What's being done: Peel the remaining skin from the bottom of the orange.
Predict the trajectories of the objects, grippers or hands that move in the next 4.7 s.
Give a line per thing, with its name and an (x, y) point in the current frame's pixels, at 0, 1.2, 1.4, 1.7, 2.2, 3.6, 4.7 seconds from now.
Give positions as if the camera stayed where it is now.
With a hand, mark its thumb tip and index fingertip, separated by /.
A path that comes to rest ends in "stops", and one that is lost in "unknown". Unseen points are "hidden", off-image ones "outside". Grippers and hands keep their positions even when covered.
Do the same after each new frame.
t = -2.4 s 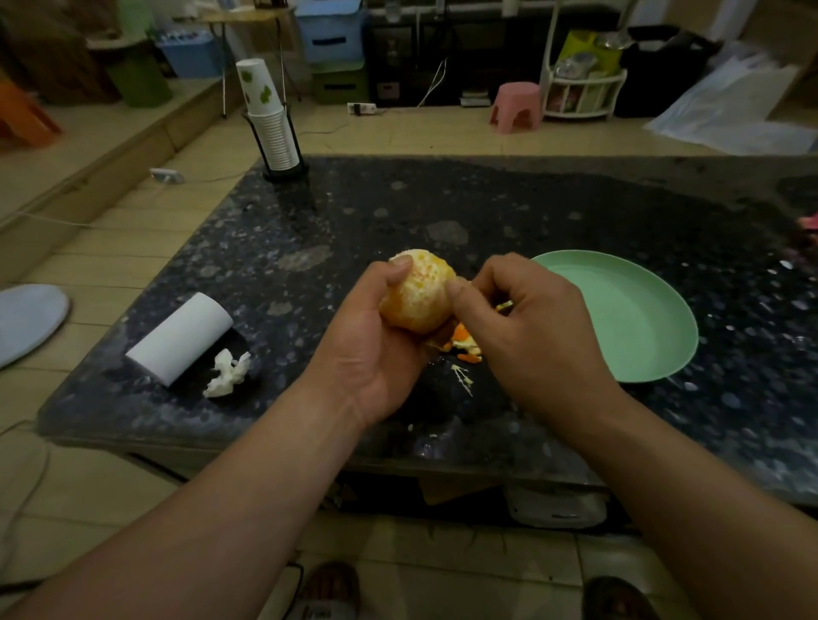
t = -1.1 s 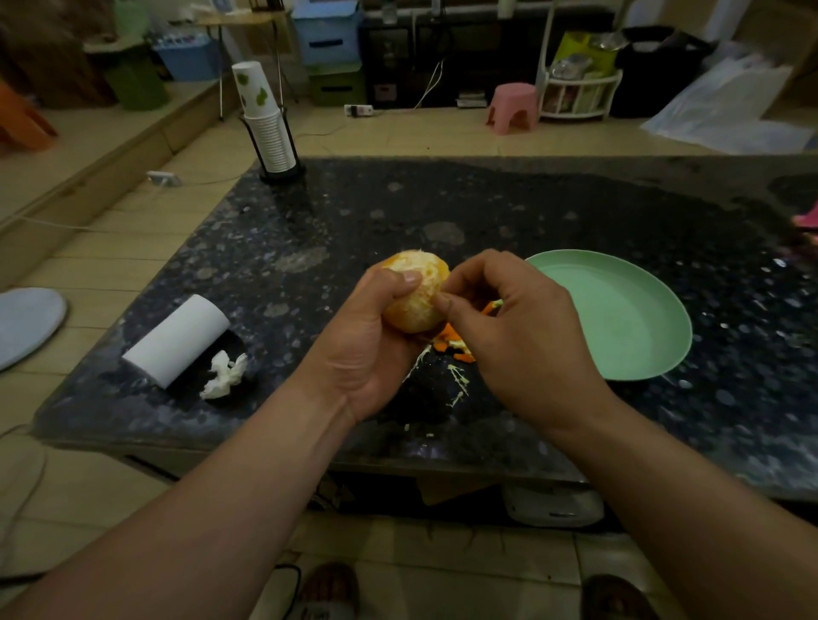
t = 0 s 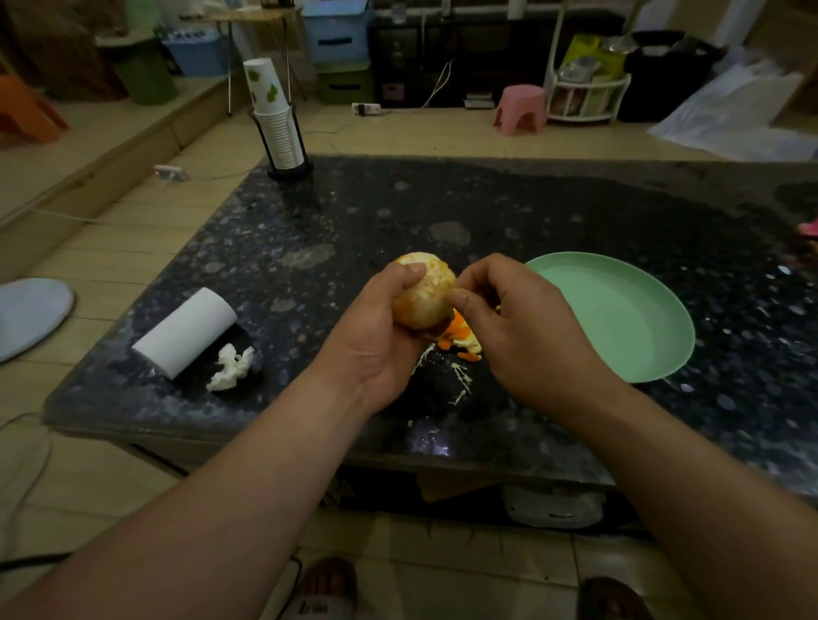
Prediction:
peeled orange: (424, 291) (381, 283) (380, 282) (385, 285) (388, 281) (413, 294) (414, 295)
left hand: (422, 272)/(430, 276) (382, 257)/(390, 270) (373, 254)/(377, 274) (372, 255)/(383, 277) (372, 252)/(397, 275) (399, 270)/(437, 274) (405, 272)/(414, 275)
right hand: (455, 294)/(458, 300) (459, 313)/(458, 328) (465, 325)/(468, 334) (471, 335)/(458, 336) (422, 341)/(434, 326) (436, 298)/(440, 269) (436, 304)/(440, 286)

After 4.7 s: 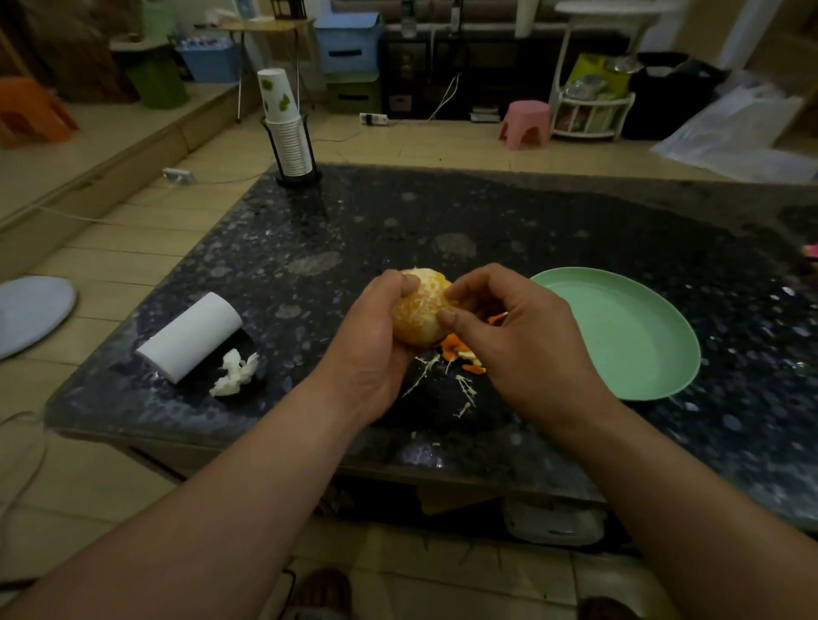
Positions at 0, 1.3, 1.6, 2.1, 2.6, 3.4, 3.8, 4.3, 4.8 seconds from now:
peeled orange: (422, 307) (424, 305) (425, 305) (431, 311) (415, 304) (393, 301) (399, 305) (417, 306) (416, 304)
left hand: (414, 284)/(421, 286) (416, 280)/(423, 282) (419, 281)/(425, 281) (427, 282)/(431, 285) (405, 280)/(428, 284) (380, 275)/(392, 277) (387, 281)/(407, 281) (409, 279)/(412, 282) (408, 280)/(425, 283)
right hand: (445, 316)/(450, 299) (448, 313)/(452, 308) (451, 314)/(452, 304) (461, 315)/(468, 320) (450, 324)/(459, 326) (459, 335)/(459, 344) (433, 312)/(439, 298) (434, 310)/(443, 291) (435, 315)/(440, 289)

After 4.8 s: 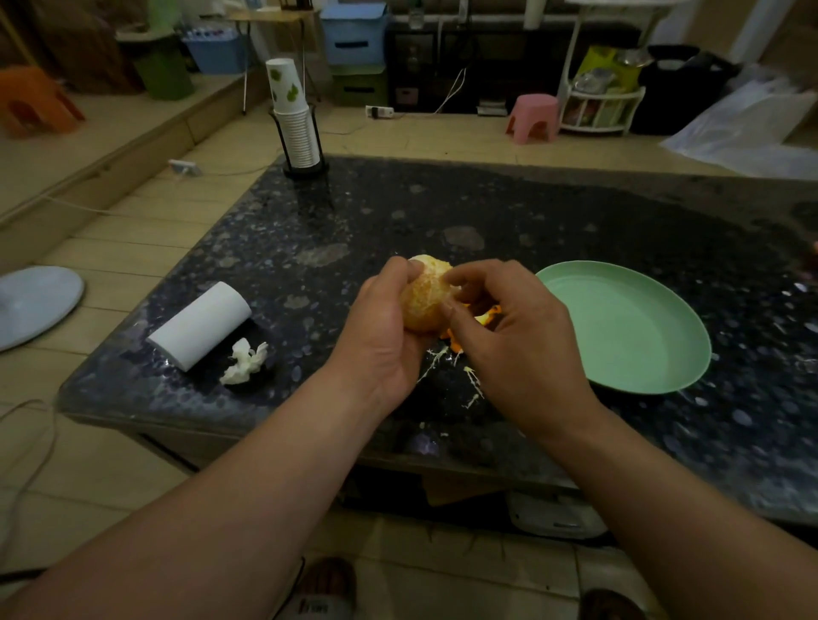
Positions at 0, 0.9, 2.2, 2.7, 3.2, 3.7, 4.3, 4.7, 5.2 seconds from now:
left hand: (419, 270)/(435, 274) (432, 270)/(428, 275) (409, 267)/(414, 269) (415, 270)/(438, 280) (428, 273)/(450, 279) (421, 271)/(441, 280) (416, 266)/(445, 276) (422, 258)/(430, 265) (427, 258)/(434, 259)
right hand: (447, 305)/(451, 279) (453, 310)/(460, 309) (457, 338)/(469, 346) (455, 302)/(462, 306) (456, 298)/(473, 303) (468, 300)/(476, 288) (460, 304)/(468, 306) (462, 299)/(455, 330) (472, 290)/(478, 290)

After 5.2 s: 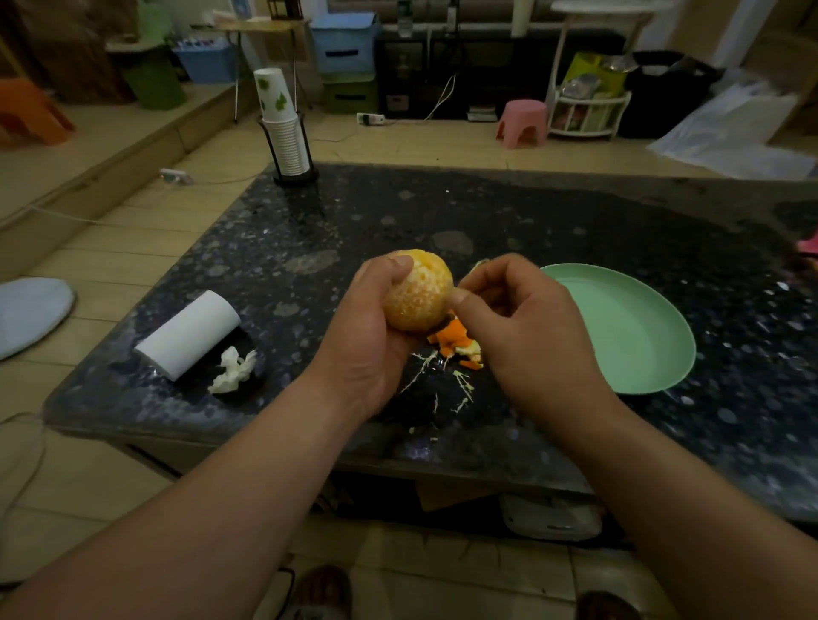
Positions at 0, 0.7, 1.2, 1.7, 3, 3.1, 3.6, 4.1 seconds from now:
peeled orange: (417, 290) (420, 295) (418, 293) (433, 289) (423, 285) (423, 284) (426, 289) (434, 296)
left hand: (411, 264)/(420, 264) (403, 271)/(425, 257) (401, 270)/(429, 269) (416, 251)/(448, 266) (406, 249)/(439, 264) (407, 249)/(438, 264) (426, 254)/(431, 252) (422, 260)/(434, 267)
right hand: (456, 295)/(462, 295) (438, 304)/(445, 286) (440, 302)/(449, 290) (459, 300)/(463, 277) (453, 301)/(465, 282) (452, 301)/(462, 285) (459, 306)/(462, 309) (465, 308)/(472, 319)

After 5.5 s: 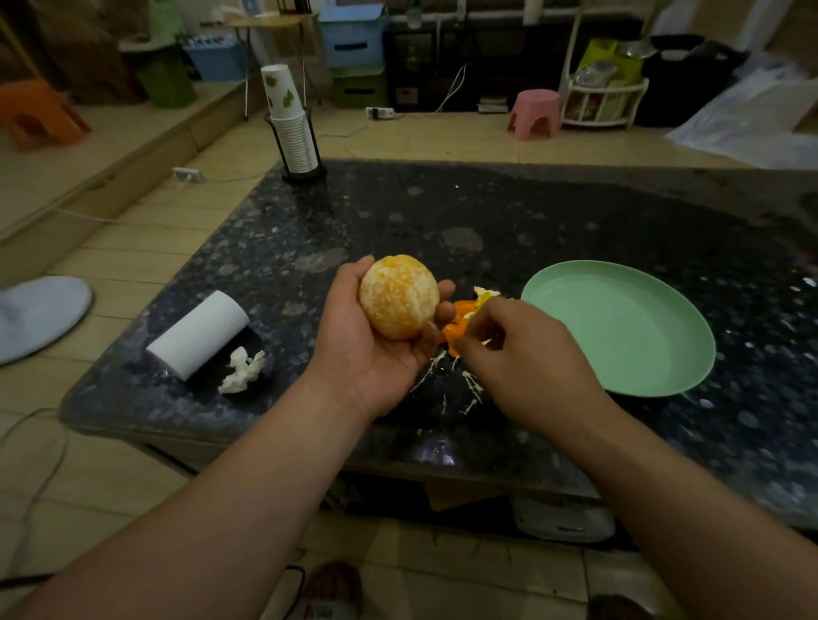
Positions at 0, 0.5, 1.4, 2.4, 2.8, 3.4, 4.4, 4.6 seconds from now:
peeled orange: (399, 297) (414, 296) (417, 294) (421, 302) (428, 304) (414, 299) (426, 305) (419, 302)
left hand: (379, 259)/(432, 280) (396, 253)/(433, 274) (399, 252)/(430, 270) (409, 257)/(428, 273) (415, 259)/(443, 281) (396, 257)/(436, 279) (417, 263)/(440, 282) (402, 260)/(434, 282)
right hand: (459, 337)/(471, 344) (447, 299)/(449, 337) (453, 313)/(448, 339) (446, 322)/(457, 329) (455, 319)/(469, 333) (452, 325)/(465, 336) (456, 325)/(467, 340) (456, 331)/(467, 344)

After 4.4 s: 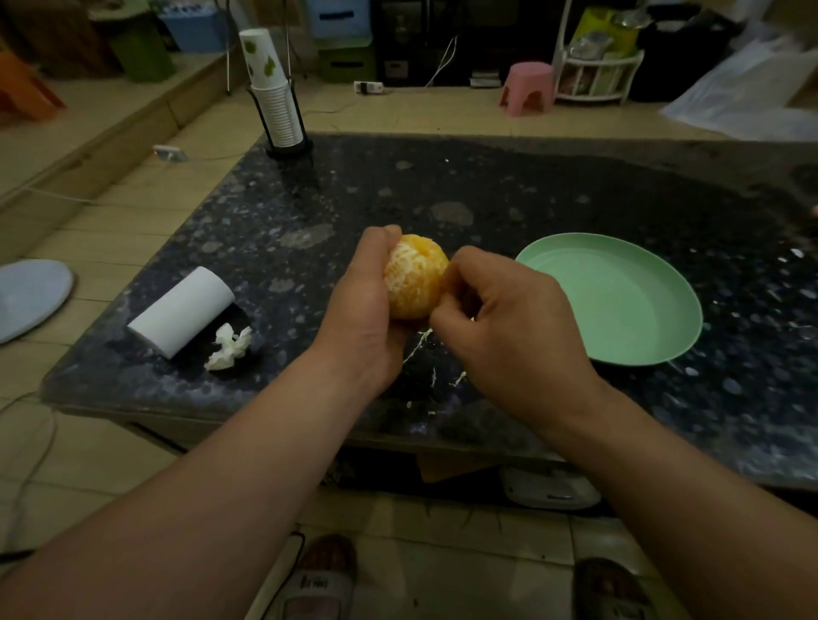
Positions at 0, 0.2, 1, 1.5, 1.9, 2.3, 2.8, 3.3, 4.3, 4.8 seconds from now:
peeled orange: (414, 276) (406, 273) (378, 260) (385, 267) (398, 270) (411, 274) (406, 273) (405, 275) (403, 275) (404, 284)
left hand: (404, 232)/(428, 252) (388, 229)/(421, 252) (341, 225)/(412, 253) (340, 219)/(418, 258) (360, 220)/(434, 266) (383, 216)/(433, 263) (376, 220)/(437, 265) (378, 221)/(433, 264) (378, 223)/(439, 272) (379, 230)/(430, 276)
right hand: (444, 295)/(454, 309) (444, 301)/(455, 314) (427, 324)/(437, 321) (427, 286)/(430, 276) (416, 290)/(433, 283) (437, 288)/(445, 296) (451, 279)/(456, 283) (439, 289)/(444, 289) (463, 270)/(466, 276) (436, 293)/(440, 298)

